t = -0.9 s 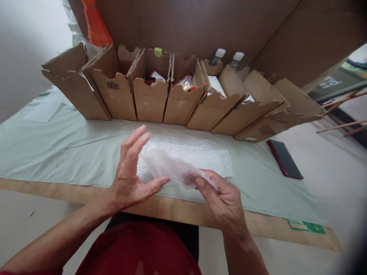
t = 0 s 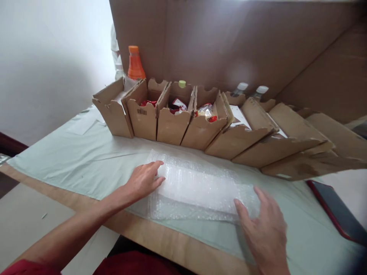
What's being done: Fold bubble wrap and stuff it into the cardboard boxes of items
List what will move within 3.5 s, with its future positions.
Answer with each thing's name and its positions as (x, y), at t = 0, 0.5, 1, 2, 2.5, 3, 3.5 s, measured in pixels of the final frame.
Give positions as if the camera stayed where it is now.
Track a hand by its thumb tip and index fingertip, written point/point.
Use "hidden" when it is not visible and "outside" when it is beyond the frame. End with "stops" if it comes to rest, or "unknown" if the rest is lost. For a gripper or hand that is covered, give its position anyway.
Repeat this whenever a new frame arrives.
small bubble wrap sheet: (125, 89) (125, 89) (129, 86) (176, 146) (211, 189) (192, 183) (187, 183)
long bubble wrap sheet: (198, 187) (189, 185) (189, 185) (189, 185) hidden hidden hidden
left hand: (160, 177)/(164, 167) (115, 90)/(121, 88) (137, 97)/(133, 97) unknown
right hand: (241, 197)/(253, 184) (181, 195)/(181, 179) (183, 196)/(183, 179) (181, 195)/(183, 178) (280, 243)/(276, 232) (205, 215)/(205, 202) (201, 216)/(201, 200)

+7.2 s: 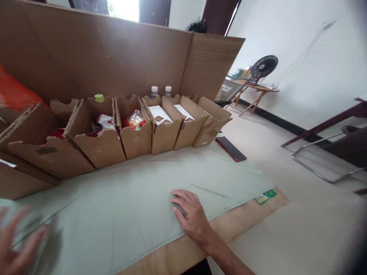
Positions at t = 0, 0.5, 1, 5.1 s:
cardboard box of red and pink snack packets: (211, 122) (213, 124) (220, 147) (167, 155)
right hand: (175, 206)/(169, 204) (225, 130)/(222, 119) (223, 149)/(223, 153) (145, 246)/(134, 228)

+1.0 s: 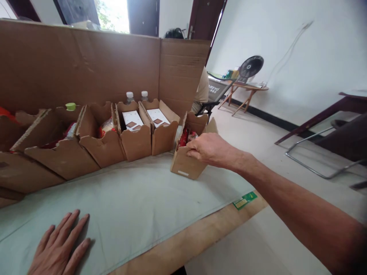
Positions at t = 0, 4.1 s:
cardboard box of red and pink snack packets: (192, 149) (128, 160)
left hand: (81, 243)/(87, 217) outside
right hand: (190, 151)/(191, 155) (98, 261)/(84, 241)

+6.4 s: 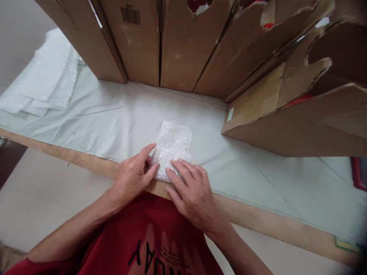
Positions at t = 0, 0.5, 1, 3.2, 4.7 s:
small bubble wrap sheet: (172, 150) (176, 152) (175, 154) (221, 194) hidden
left hand: (154, 162)/(156, 145) (160, 169)/(165, 163) (158, 163)/(163, 160) unknown
right hand: (172, 183)/(168, 173) (181, 166)/(173, 163) (184, 169)/(181, 163) (232, 204)/(227, 189) unknown

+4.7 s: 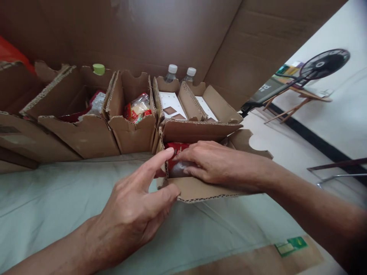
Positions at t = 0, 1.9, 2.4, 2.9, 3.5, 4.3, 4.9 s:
small bubble wrap sheet: hidden (91, 268) (221, 225) (260, 210) (254, 157) hidden hidden
cardboard box of red and pink snack packets: (206, 162) (139, 258) (246, 216) (275, 203) (258, 151) (262, 126) (262, 126)
cardboard box holding a white carton: (213, 108) (213, 108) (213, 108) (213, 108) (213, 108) (213, 108) (245, 182)
left hand: (164, 190)/(176, 190) outside/(76, 269) outside/(187, 223) (210, 266)/(226, 240) (189, 237)/(198, 220) (191, 237)/(199, 219) (175, 201)/(168, 177)

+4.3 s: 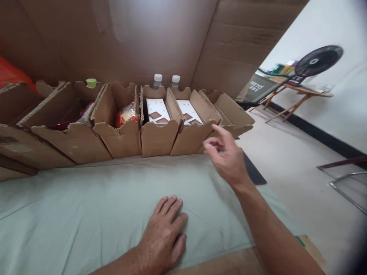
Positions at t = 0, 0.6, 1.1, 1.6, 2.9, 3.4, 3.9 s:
cardboard box holding a white carton: (192, 122) (213, 171) (253, 220) (143, 164) (165, 148) stops
left hand: (180, 237)/(188, 219) (162, 200)/(155, 177) (188, 210)/(183, 174) (102, 206)/(96, 182) (11, 216)/(20, 198) outside outside/(4, 243)
right hand: (209, 144)/(212, 129) (240, 215)/(230, 203) outside/(269, 260) (166, 199)/(172, 181) unknown

